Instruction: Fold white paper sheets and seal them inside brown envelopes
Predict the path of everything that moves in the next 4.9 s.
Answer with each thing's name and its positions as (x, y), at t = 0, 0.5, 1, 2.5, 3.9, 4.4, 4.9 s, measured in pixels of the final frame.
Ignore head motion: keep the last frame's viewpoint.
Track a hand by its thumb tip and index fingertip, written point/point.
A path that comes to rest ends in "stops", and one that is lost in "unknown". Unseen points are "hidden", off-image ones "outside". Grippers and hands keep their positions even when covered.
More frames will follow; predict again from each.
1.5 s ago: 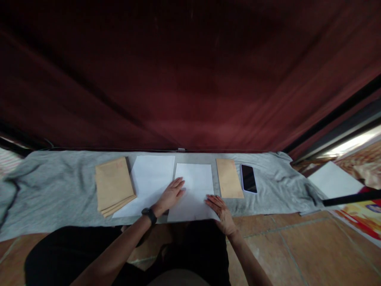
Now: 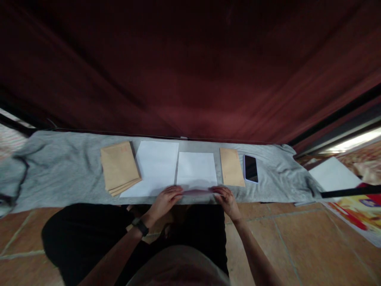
left hand: (179, 197)/(183, 195) (180, 188)/(179, 192) (181, 178)/(178, 182) (199, 182)/(198, 172) (198, 174)/(197, 164) (195, 175)/(197, 164) (194, 175)/(197, 164)
right hand: (216, 196)/(212, 192) (217, 190)/(214, 192) (215, 183)/(216, 184) (214, 171)/(216, 172) (214, 165)/(217, 164) (197, 166)/(201, 155) (193, 167)/(193, 160)

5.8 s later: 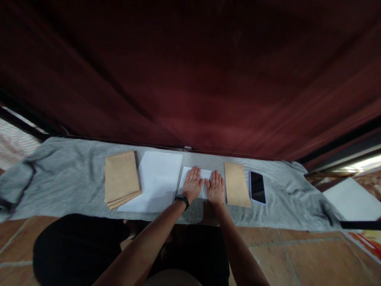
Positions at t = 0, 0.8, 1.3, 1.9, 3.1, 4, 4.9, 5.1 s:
left hand: (202, 180)/(199, 170) (194, 192)/(194, 180) (193, 192)/(194, 180) (194, 191)/(194, 180) (196, 193)/(195, 181) (200, 201)/(200, 187) (199, 202)/(199, 189) (197, 202)/(198, 189)
right hand: (207, 182)/(214, 173) (205, 180)/(210, 171) (199, 182)/(201, 173) (206, 186)/(210, 176) (205, 193)/(208, 182) (210, 183)/(216, 175) (216, 187)/(216, 190) (217, 190)/(217, 192)

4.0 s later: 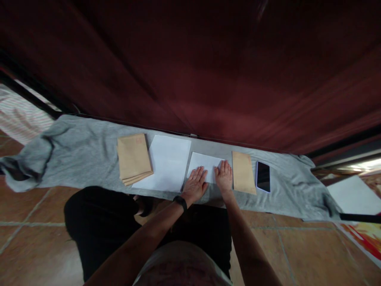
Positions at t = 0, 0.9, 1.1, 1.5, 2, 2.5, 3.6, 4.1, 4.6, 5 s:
white paper sheet: (207, 168) (207, 169) (209, 169) (214, 169) (211, 169) (207, 172) (208, 172) (208, 173) (209, 173) (221, 160)
left hand: (207, 184)/(207, 172) (206, 185)/(206, 174) (204, 185)/(206, 174) (201, 184)/(204, 171) (201, 182)/(206, 172) (212, 189)/(213, 179) (205, 176)/(205, 164) (199, 180)/(197, 168) (195, 176)/(193, 167) (197, 169)/(195, 165)
right hand: (217, 169)/(223, 162) (223, 173)/(222, 176) (224, 176)/(223, 178) (223, 183)/(223, 182) (220, 183)/(219, 181) (225, 180)/(224, 174) (210, 174)/(212, 165) (215, 172)/(222, 165) (203, 188)/(207, 175) (231, 172)/(226, 163)

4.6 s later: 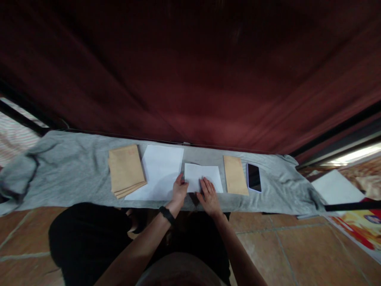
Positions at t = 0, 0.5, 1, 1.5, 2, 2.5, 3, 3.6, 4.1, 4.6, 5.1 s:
white paper sheet: (203, 178) (212, 164) (204, 178) stops
left hand: (189, 183)/(187, 174) (191, 175)/(188, 172) (187, 178)/(186, 167) (186, 180)/(187, 170) (212, 189)/(209, 176) (201, 185)/(199, 174) (200, 187)/(199, 175) unknown
right hand: (198, 194)/(200, 180) (223, 175)/(218, 167) (211, 191)/(203, 194) (206, 186)/(207, 176) (208, 188)/(206, 177) (207, 185)/(207, 175) (199, 179)/(198, 170) (207, 180)/(209, 171) stops

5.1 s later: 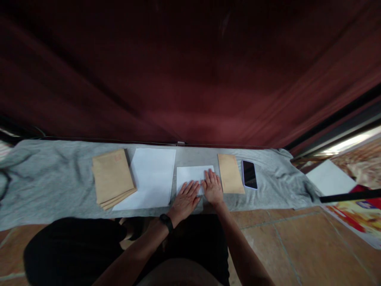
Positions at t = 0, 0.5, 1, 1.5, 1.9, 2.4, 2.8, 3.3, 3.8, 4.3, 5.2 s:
left hand: (199, 199)/(201, 187) (195, 203)/(196, 191) (189, 199)/(185, 185) (193, 184)/(194, 172) (190, 181)/(186, 170) (191, 183)/(188, 171) (199, 199)/(197, 185) (196, 202)/(189, 185) (196, 201)/(190, 185) (196, 201)/(190, 185) (196, 202)/(196, 189)
right hand: (204, 182)/(206, 172) (195, 190)/(195, 179) (204, 189)/(209, 178) (196, 183)/(196, 174) (202, 182)/(208, 172) (207, 186)/(211, 175) (200, 193)/(201, 182) (204, 191)/(210, 180) (204, 190)/(211, 180) (204, 190)/(211, 180) (210, 181)/(215, 178)

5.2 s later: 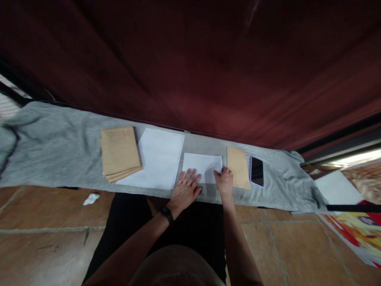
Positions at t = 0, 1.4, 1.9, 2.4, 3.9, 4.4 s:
left hand: (200, 189)/(202, 177) (203, 182)/(206, 172) (202, 169)/(203, 159) (188, 193)/(195, 186) (190, 174)/(186, 178) (188, 168)/(186, 174)
right hand: (216, 171)/(221, 169) (207, 195)/(200, 186) (206, 196)/(199, 186) (206, 197)/(198, 190) (213, 174)/(212, 177) (213, 172)/(214, 173)

